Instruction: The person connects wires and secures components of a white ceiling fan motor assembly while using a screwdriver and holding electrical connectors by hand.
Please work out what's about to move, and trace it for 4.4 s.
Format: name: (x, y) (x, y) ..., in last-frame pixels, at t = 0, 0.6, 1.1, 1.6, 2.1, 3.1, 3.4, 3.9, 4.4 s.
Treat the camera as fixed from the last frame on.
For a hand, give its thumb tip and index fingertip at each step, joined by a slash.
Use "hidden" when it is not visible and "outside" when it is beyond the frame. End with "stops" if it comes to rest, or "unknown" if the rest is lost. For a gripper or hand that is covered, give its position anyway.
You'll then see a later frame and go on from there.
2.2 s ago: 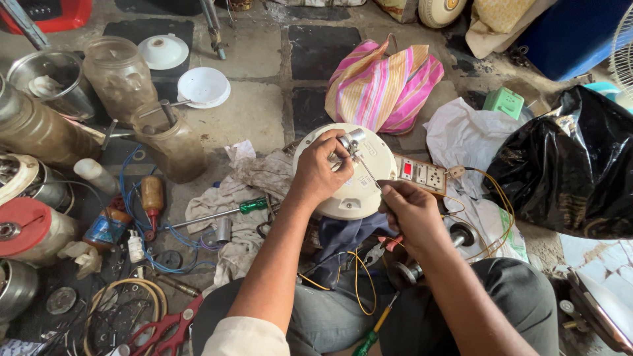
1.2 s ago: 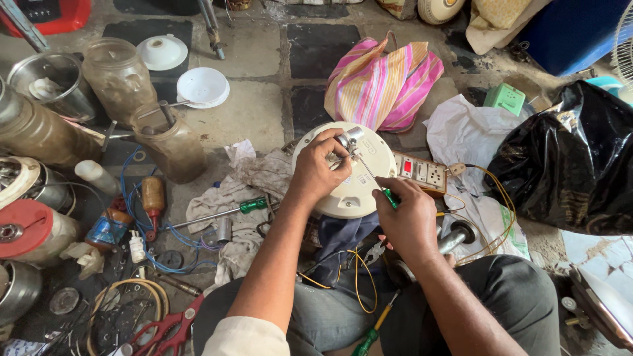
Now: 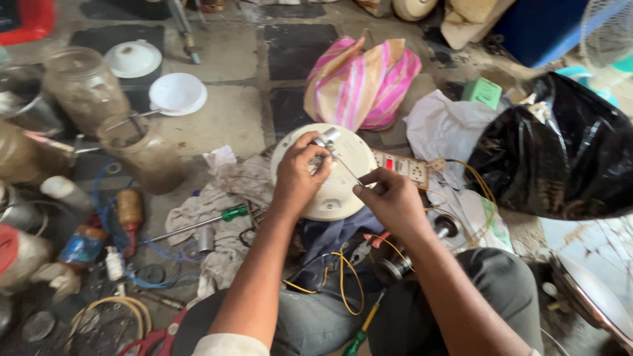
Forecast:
green-handled screwdriver: (362, 185) (365, 186) (361, 177) (365, 183) (362, 180) (362, 184) (346, 180) (333, 183) (354, 176)
left hand: (330, 161)/(325, 155) (333, 162)/(329, 155) (328, 159)/(323, 154) (331, 160)/(326, 155) (332, 159)/(326, 155) (297, 144)/(300, 136) (297, 163)/(297, 160) (312, 177)/(312, 174) (328, 180)/(328, 171)
right hand: (359, 188)/(364, 185) (367, 189)/(368, 188) (362, 182)/(365, 183) (368, 176)/(361, 182) (361, 181)/(362, 183) (365, 186)/(359, 192) (331, 194)/(335, 182) (319, 186)/(326, 180) (337, 177)/(337, 186)

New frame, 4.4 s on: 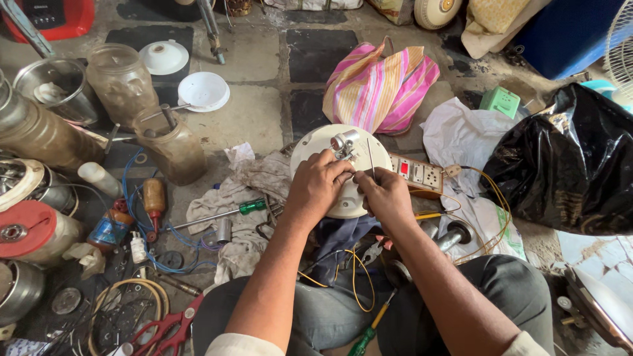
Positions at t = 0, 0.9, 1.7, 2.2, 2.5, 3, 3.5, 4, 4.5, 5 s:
green-handled screwdriver: (374, 174) (386, 178) (422, 200) (382, 198) (377, 192) (378, 195) (374, 191) (373, 195) (372, 187) (372, 185)
left hand: (350, 176)/(350, 168) (349, 173)/(346, 164) (346, 164)/(342, 157) (343, 161)/(335, 158) (345, 164)/(337, 162) (344, 164)/(337, 161) (344, 164)/(336, 160) (344, 166)/(337, 158) (345, 165)/(337, 158) (345, 145)/(345, 126)
right hand: (358, 174)/(356, 183) (370, 169)/(366, 169) (411, 206)/(410, 188) (380, 209)/(381, 193) (374, 202)/(373, 187) (377, 206)/(377, 191) (370, 194)/(376, 184) (380, 193)/(370, 190) (367, 190)/(364, 181) (373, 193)/(369, 184)

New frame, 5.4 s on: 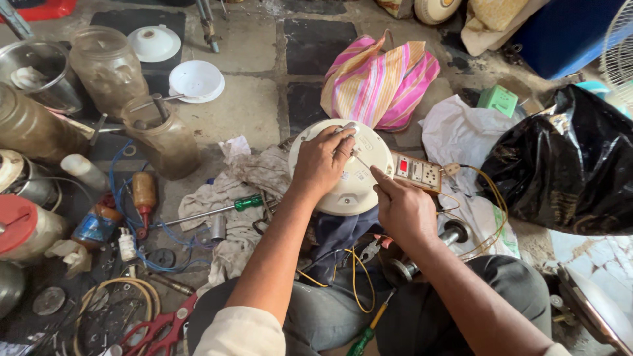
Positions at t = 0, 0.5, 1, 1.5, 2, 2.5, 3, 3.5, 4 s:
left hand: (353, 140)/(353, 132) (352, 142)/(355, 131) (353, 141)/(357, 130) (347, 168)/(353, 128) stops
right hand: (378, 187)/(375, 166) (384, 183)/(380, 171) (381, 185)/(383, 171) (384, 183)/(383, 169) (385, 188)/(382, 171) (386, 188)/(384, 172) (381, 183)/(386, 173) (386, 179)/(385, 178) (385, 180)/(382, 179)

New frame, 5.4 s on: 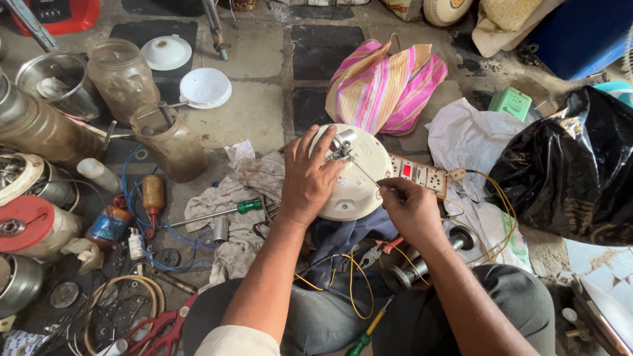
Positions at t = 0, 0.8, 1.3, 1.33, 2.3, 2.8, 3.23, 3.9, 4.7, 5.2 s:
right hand: (382, 192)/(382, 186) (376, 193)/(379, 180) (381, 189)/(381, 182) (380, 190)/(381, 183) (380, 192)/(384, 180) (378, 198)/(380, 188) (375, 199)/(378, 189) (371, 192)/(370, 175) (369, 199)/(375, 187) (374, 196)/(379, 184)

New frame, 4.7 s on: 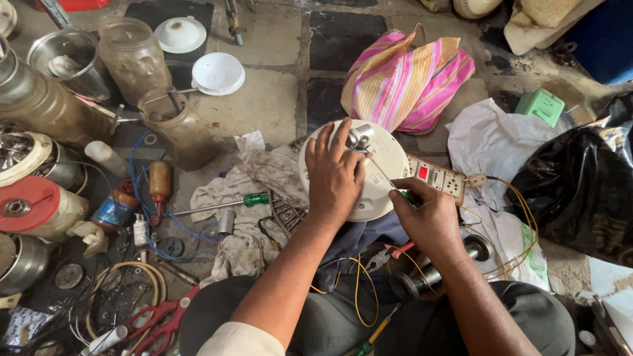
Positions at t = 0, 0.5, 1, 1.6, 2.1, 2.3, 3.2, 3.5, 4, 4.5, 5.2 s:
green-handled screwdriver: (397, 190) (402, 187) (390, 181) (400, 181) (392, 180) (396, 184) (397, 193) (392, 190) (390, 203) (393, 197) (391, 191)
left hand: (361, 163)/(356, 160) (361, 165)/(358, 157) (349, 165)/(350, 153) (368, 162)/(357, 148) (351, 155)/(355, 123) (357, 160)/(357, 125) (361, 164)/(363, 130) stops
right hand: (392, 195)/(398, 184) (397, 193)/(402, 182) (384, 190)/(393, 182) (395, 188)/(398, 180) (385, 181)/(384, 185) (388, 185)/(391, 182) (397, 184)/(390, 188) (396, 193)/(391, 186) (391, 190)/(380, 196) (394, 186)/(380, 196) (391, 191)/(388, 196)

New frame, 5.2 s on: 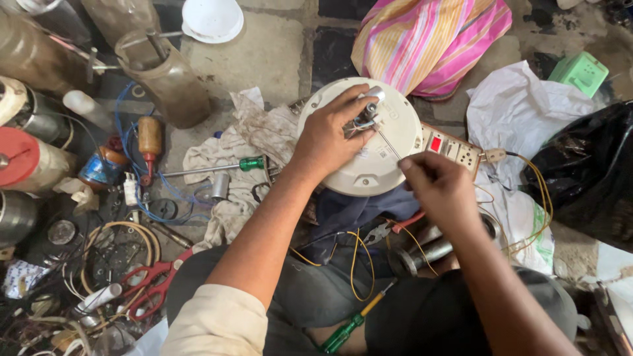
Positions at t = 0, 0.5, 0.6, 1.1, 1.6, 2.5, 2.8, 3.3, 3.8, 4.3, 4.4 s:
green-handled screwdriver: (404, 163) (403, 161) (399, 159) (397, 160) (396, 158) (401, 152) (402, 159) (404, 164) (411, 172) (418, 181) (413, 177)
left hand: (374, 131)/(376, 96) (371, 131)/(374, 96) (372, 132)/(374, 98) (372, 133)/(374, 97) (370, 133)/(372, 98) (374, 126)/(373, 89) (372, 128)/(373, 91) (376, 133)/(378, 97) (354, 130)/(343, 89) (358, 131)/(356, 110) (360, 131)/(356, 113)
right hand: (404, 163)/(400, 169) (402, 168)/(404, 163) (405, 164)/(403, 160) (401, 163)/(399, 158) (401, 162)/(400, 159) (396, 160)/(394, 139) (401, 148)/(390, 142) (398, 151)/(389, 146) (430, 198)/(423, 188) (397, 190)/(396, 178) (386, 180)/(391, 163)

